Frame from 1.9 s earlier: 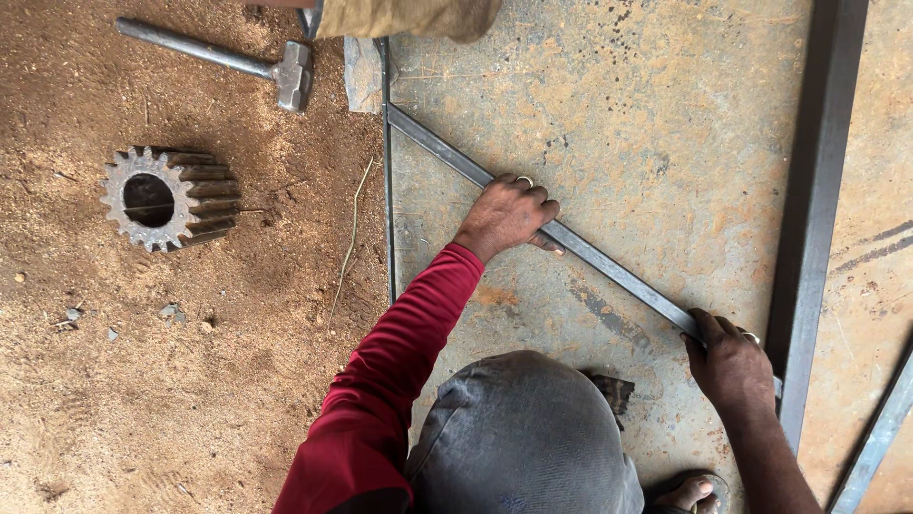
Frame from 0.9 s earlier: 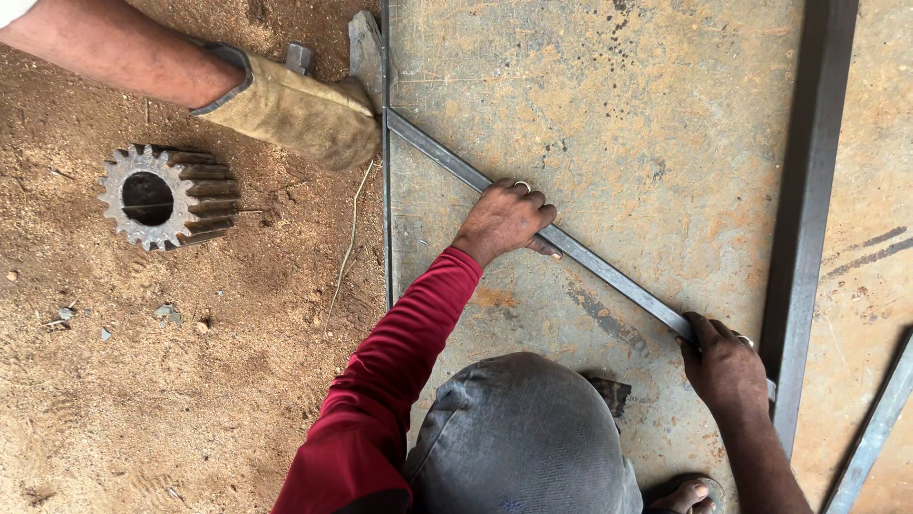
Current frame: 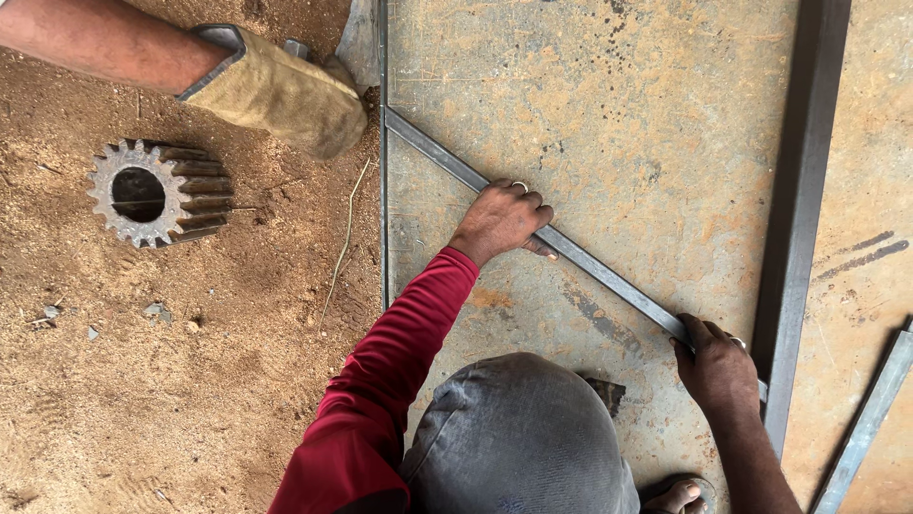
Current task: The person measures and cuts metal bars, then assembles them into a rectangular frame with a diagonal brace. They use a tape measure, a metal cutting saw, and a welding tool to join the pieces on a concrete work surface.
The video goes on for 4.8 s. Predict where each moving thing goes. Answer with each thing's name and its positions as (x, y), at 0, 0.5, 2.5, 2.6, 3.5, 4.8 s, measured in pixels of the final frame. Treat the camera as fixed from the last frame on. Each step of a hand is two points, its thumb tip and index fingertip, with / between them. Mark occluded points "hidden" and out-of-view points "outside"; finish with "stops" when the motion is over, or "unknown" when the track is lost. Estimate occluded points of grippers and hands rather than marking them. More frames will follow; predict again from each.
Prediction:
thin dark square steel bar: (576, 254) (576, 251) (538, 235) (543, 243) (551, 246) (574, 228)
left hand: (541, 252)/(533, 214) (543, 252)/(535, 212) (509, 199)/(524, 186) (515, 254)/(503, 213) (502, 246)/(493, 207) (541, 229)/(534, 185)
right hand: (674, 342)/(687, 316) (674, 341)/(687, 316) (636, 354)/(646, 332) (629, 355)/(643, 328) (652, 344)/(662, 318) (674, 320)/(681, 297)

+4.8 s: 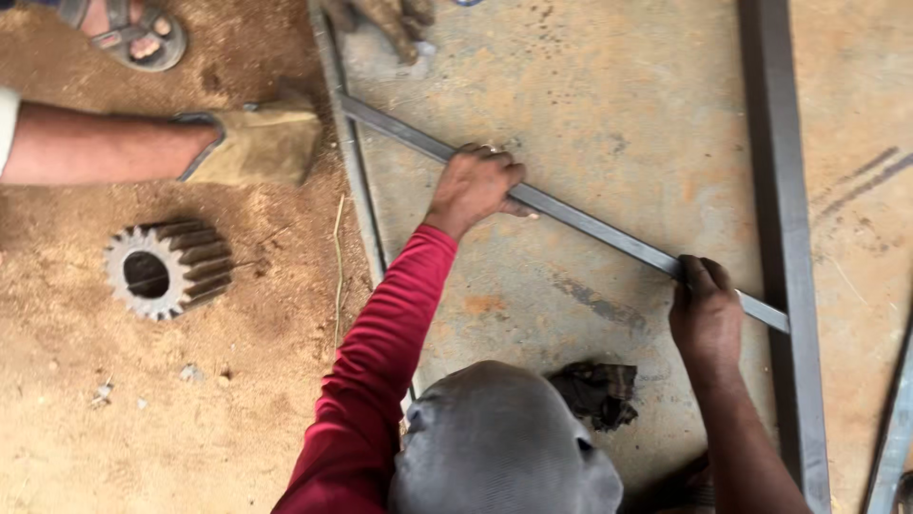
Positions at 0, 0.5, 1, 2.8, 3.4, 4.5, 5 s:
thin dark square steel bar: (556, 210) (557, 199) (555, 205) (542, 205) (534, 206) (534, 206) (527, 195)
silver tape measure: hidden hidden hidden hidden (529, 290) (338, 244) (343, 253)
right hand: (681, 280)/(684, 256) (677, 273)/(686, 250) (675, 274)/(683, 253) (675, 287)/(687, 264) (553, 304)/(546, 288) (789, 209)/(787, 197) (695, 270)/(693, 264)

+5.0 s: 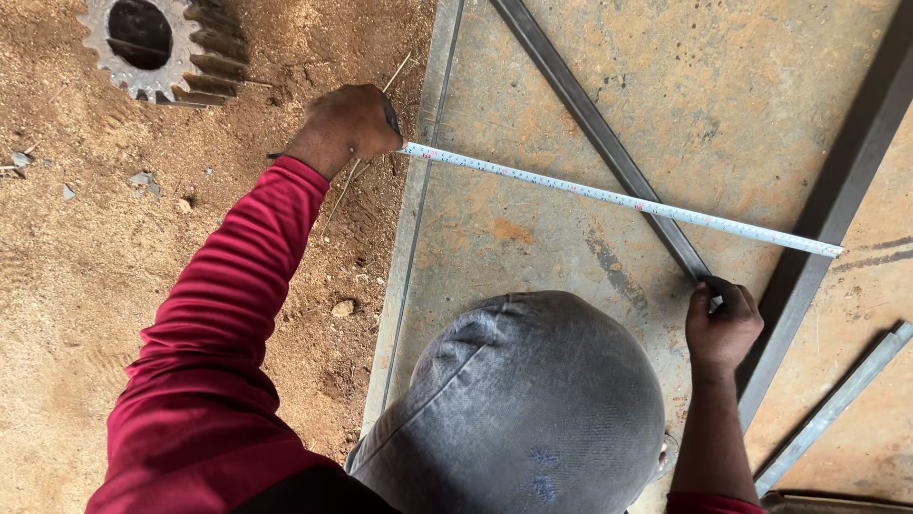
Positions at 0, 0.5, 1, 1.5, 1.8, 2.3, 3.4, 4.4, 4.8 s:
thin dark square steel bar: (611, 148) (607, 145) (618, 156) (612, 154) (615, 156) (620, 163) (602, 191) (595, 194) (594, 194)
silver tape measure: (384, 126) (385, 127) (354, 142) (442, 177) (468, 206) (502, 245) stops
left hand: (394, 150)/(377, 126) (389, 152)/(373, 140) (377, 164)/(378, 163) (481, 205)/(473, 135) (535, 251)/(531, 208) (510, 119)/(504, 93) (548, 108)/(541, 119) (539, 114)/(532, 122) (536, 117)/(528, 124)
right hand: (706, 283)/(707, 277) (709, 281)/(711, 278) (704, 295)/(712, 287) (675, 278)/(700, 259) (675, 273)/(697, 259) (673, 276)/(693, 267) (666, 312)/(685, 299) stops

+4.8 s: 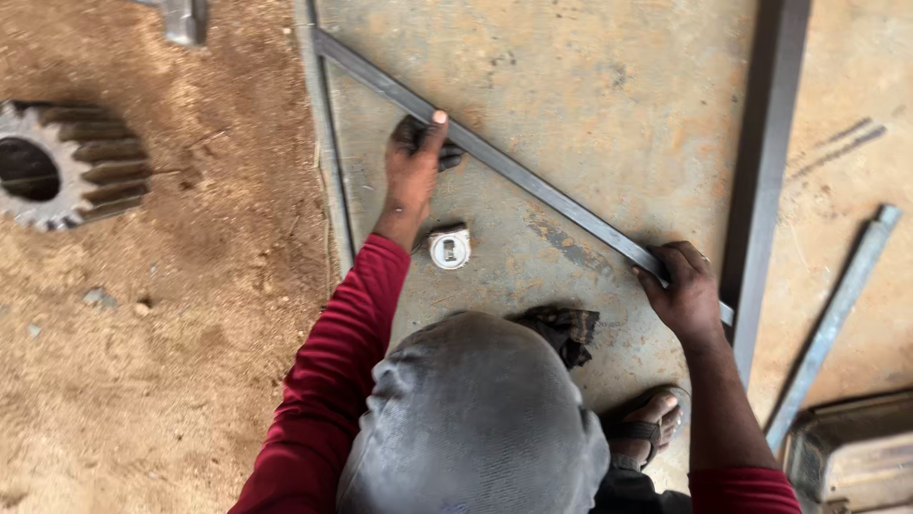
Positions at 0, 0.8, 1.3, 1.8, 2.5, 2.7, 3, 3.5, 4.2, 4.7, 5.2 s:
thin dark square steel bar: (521, 176) (496, 183) (503, 188) (513, 196) (519, 205) (513, 207) (516, 205) (542, 202) (514, 203) (506, 199) (506, 196)
left hand: (441, 116)/(439, 124) (408, 117)/(395, 119) (405, 117)/(391, 116) (392, 107)/(395, 110) (387, 103)/(395, 111) (384, 112)/(388, 117) (400, 114)/(401, 120) (433, 109)/(431, 118) (392, 117)/(393, 122) stops
right hand: (638, 271)/(651, 250) (618, 285)/(632, 257) (616, 283)/(629, 256) (602, 274)/(615, 251) (606, 267)/(608, 253) (604, 274)/(608, 256) (607, 281)/(610, 260) (623, 275)/(634, 251) (613, 286)/(625, 261) stops

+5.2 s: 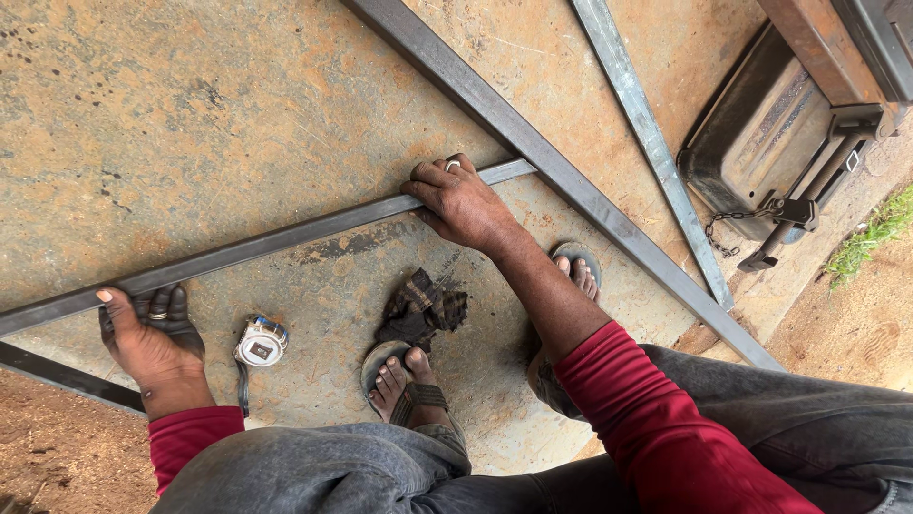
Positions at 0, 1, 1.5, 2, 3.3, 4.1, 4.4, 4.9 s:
thin dark square steel bar: (261, 244) (256, 244) (253, 247) (250, 248) (282, 224) (252, 246) stops
left hand: (100, 290)/(122, 285) (99, 288)/(123, 282) (100, 288)/(125, 282) (102, 289)/(126, 285) (97, 266)/(124, 265) (110, 285)/(126, 279) stops
right hand: (419, 216)/(404, 189) (418, 214)/(403, 189) (418, 216)/(405, 189) (420, 215)/(405, 187) (424, 198)/(411, 171) (424, 215)/(408, 184) stops

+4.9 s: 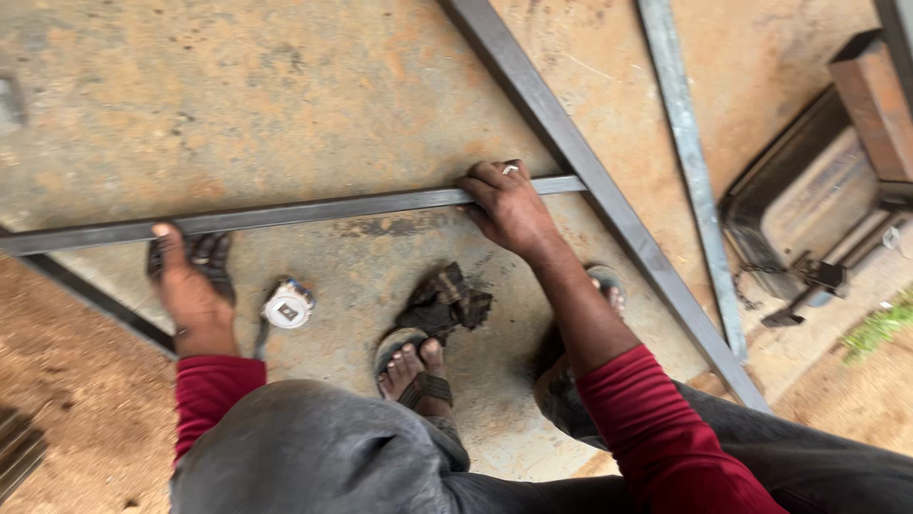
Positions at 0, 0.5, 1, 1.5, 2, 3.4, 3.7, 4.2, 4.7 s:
thin dark square steel bar: (292, 213) (313, 206) (313, 204) (298, 212) (305, 212) (315, 204) (323, 201) (321, 199) (315, 208)
left hand: (158, 221)/(174, 215) (154, 203)/(175, 205) (155, 205)/(175, 207) (157, 224)/(170, 216) (153, 223)/(170, 223) (169, 207)/(178, 205) (188, 193)/(210, 210) (344, 272)/(309, 249) (352, 247)/(333, 217)
right hand: (466, 212)/(460, 181) (466, 201)/(460, 173) (467, 201)/(460, 172) (467, 211)/(461, 181) (461, 213)/(453, 183) (465, 202)/(463, 178) (466, 197)/(463, 170) (489, 151)/(475, 136) (433, 120)/(408, 94)

